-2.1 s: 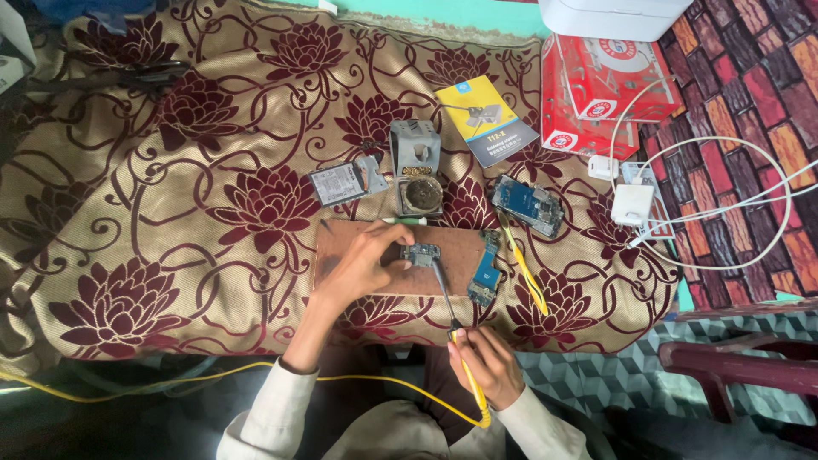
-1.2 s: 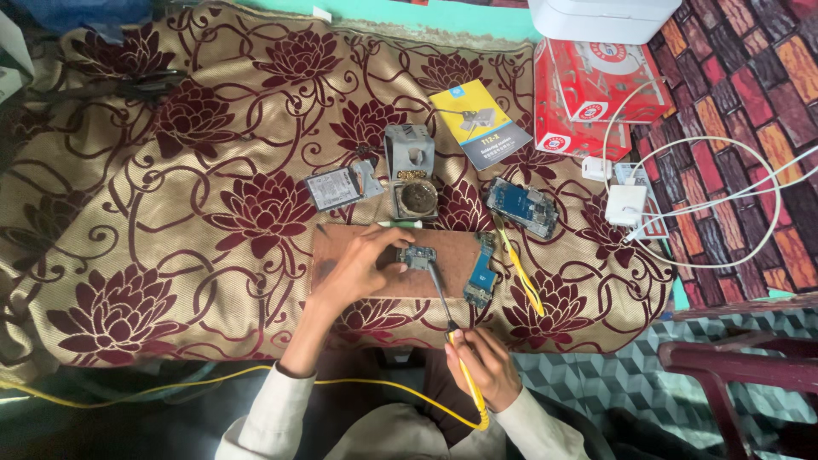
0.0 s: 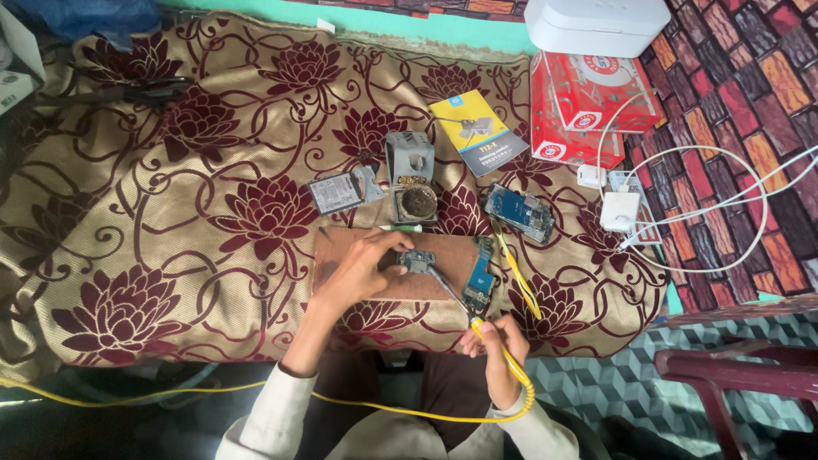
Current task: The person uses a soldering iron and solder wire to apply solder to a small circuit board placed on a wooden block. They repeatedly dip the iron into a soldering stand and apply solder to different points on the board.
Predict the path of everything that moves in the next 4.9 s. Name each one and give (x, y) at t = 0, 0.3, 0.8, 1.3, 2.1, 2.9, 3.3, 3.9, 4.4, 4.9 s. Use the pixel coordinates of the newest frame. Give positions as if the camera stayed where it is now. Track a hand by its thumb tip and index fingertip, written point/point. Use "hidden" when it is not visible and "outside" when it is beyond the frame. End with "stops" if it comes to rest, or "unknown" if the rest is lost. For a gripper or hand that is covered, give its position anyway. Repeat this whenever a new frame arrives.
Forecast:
yellow soldering iron: (478, 326) (478, 325) (478, 325) (457, 336) (481, 324) (480, 326) (473, 330) (473, 330) (481, 315) (481, 310)
right hand: (487, 326)/(483, 336) (487, 325)/(481, 335) (486, 326)/(482, 333) (455, 343)/(459, 334) (488, 328)/(486, 323) (488, 330)/(486, 325) (478, 332)/(479, 329) (477, 332)/(479, 330) (488, 321)/(486, 314) (488, 315)/(485, 309)

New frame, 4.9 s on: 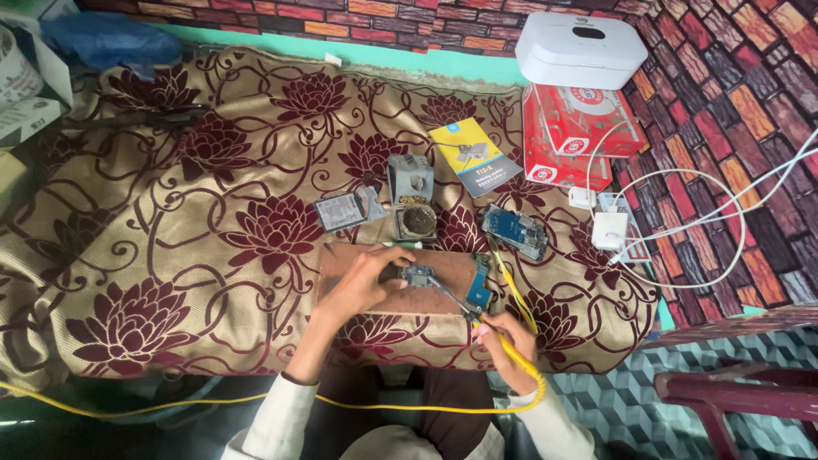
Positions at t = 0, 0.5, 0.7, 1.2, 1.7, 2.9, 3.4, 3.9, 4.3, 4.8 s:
yellow soldering iron: (478, 325) (494, 279) (494, 269) (490, 267) (485, 264) (474, 248) (477, 248) (475, 252) (474, 259) (468, 264)
left hand: (406, 286)/(414, 257) (406, 284)/(413, 255) (405, 284)/(412, 254) (405, 284)/(412, 251) (405, 283)/(412, 251) (402, 281)/(411, 238) stops
right hand: (485, 329)/(482, 324) (501, 278)/(503, 285) (501, 267)/(496, 265) (499, 264)/(488, 260) (493, 257)/(494, 266) (472, 242)/(481, 248) (475, 242)/(484, 251) (475, 244)/(490, 255) (462, 263)/(469, 265) (454, 267)/(464, 270)

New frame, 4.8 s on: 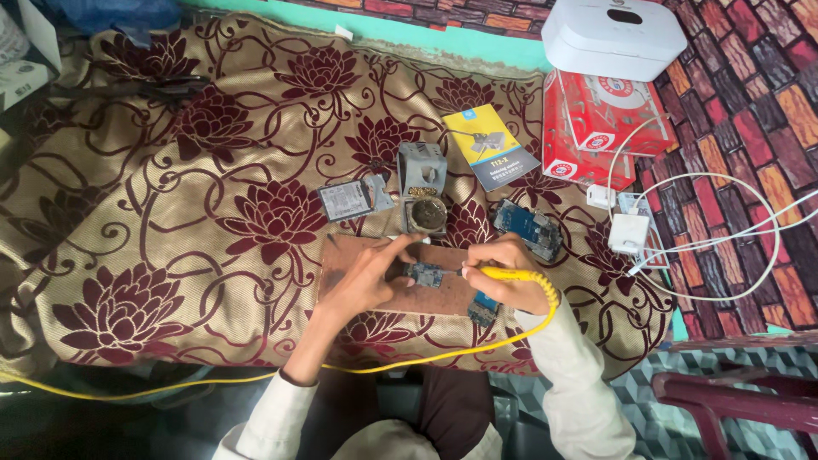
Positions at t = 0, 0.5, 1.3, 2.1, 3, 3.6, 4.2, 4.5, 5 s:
yellow soldering iron: (483, 271) (477, 258) (497, 279) (505, 274) (497, 265) (495, 264) (496, 267) (497, 266) (500, 276)
right hand: (467, 273)/(478, 277) (459, 256)/(475, 262) (498, 272)/(511, 286) (511, 265)/(514, 278) (498, 257)/(511, 270) (495, 256)/(509, 268) (497, 258)/(508, 271) (497, 258)/(511, 271) (503, 266)/(511, 281)

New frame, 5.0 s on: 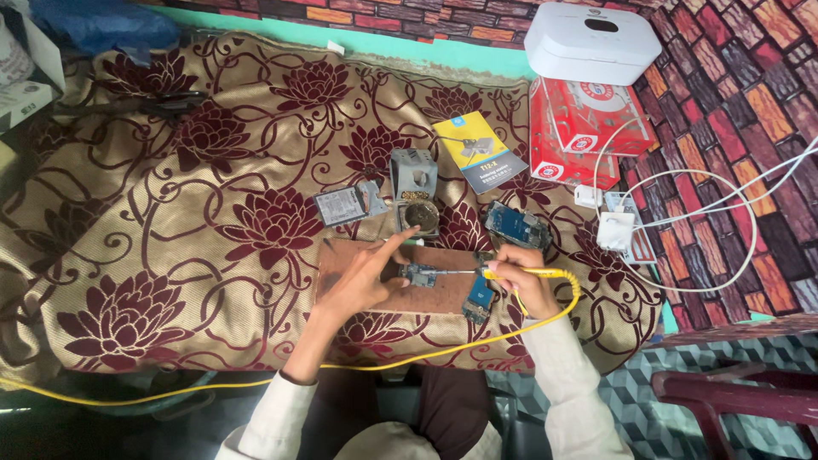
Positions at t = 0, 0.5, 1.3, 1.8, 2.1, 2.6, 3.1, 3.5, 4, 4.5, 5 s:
right hand: (493, 264)/(502, 278) (506, 275)/(505, 286) (505, 271)/(510, 285) stops

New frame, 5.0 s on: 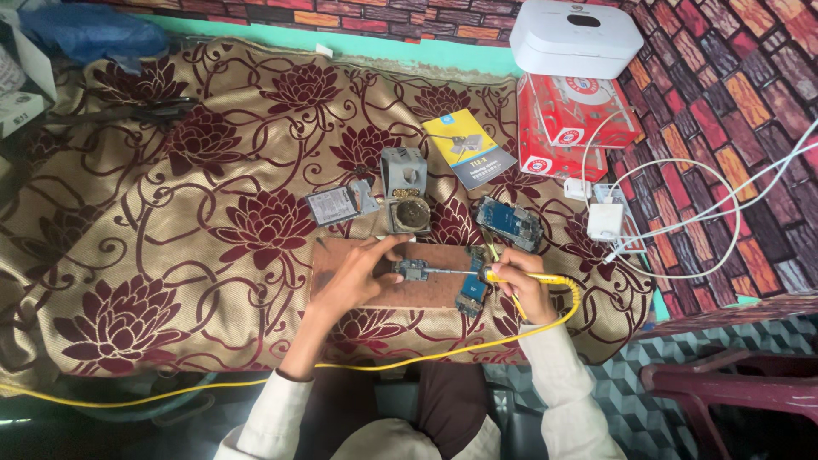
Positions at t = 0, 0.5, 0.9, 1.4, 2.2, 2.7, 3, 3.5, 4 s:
yellow soldering iron: (491, 276) (491, 275) (491, 277) (491, 277) (490, 278) (485, 291) (473, 307) (450, 328) (443, 328)
right hand: (498, 266)/(506, 281) (499, 268)/(505, 281) (499, 268)/(507, 282) (499, 268)/(507, 281) (497, 270)/(500, 284) (482, 292)/(486, 295) (469, 316)/(466, 312) (444, 334)/(448, 328) (439, 336)/(442, 328)

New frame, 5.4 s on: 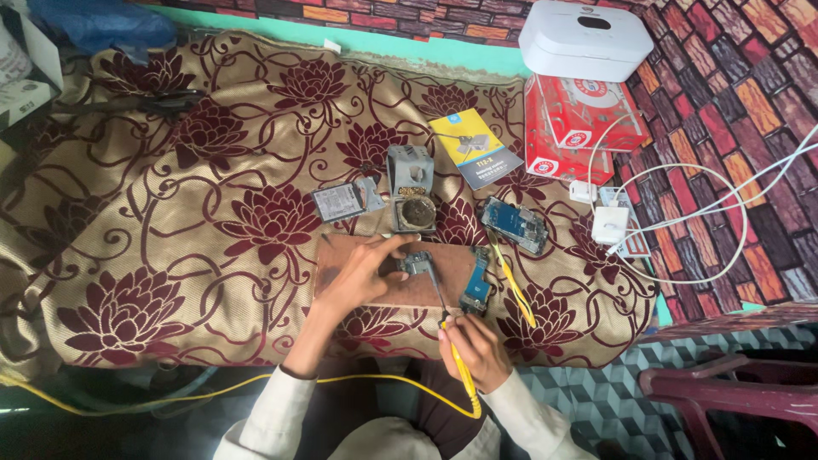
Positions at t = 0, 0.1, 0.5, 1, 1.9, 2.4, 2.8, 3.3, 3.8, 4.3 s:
yellow soldering iron: (449, 326) (449, 326) (482, 301) (453, 314) (478, 305) (487, 297) (491, 296) (495, 299) stops
right hand: (443, 333)/(446, 325) (444, 333)/(448, 327) (486, 298)/(487, 310) (443, 308)/(449, 314) (474, 305)/(474, 305) (493, 294)/(494, 304) (500, 290)/(499, 303) (497, 301)/(491, 296) (497, 305)/(491, 298) (502, 299)/(495, 295)

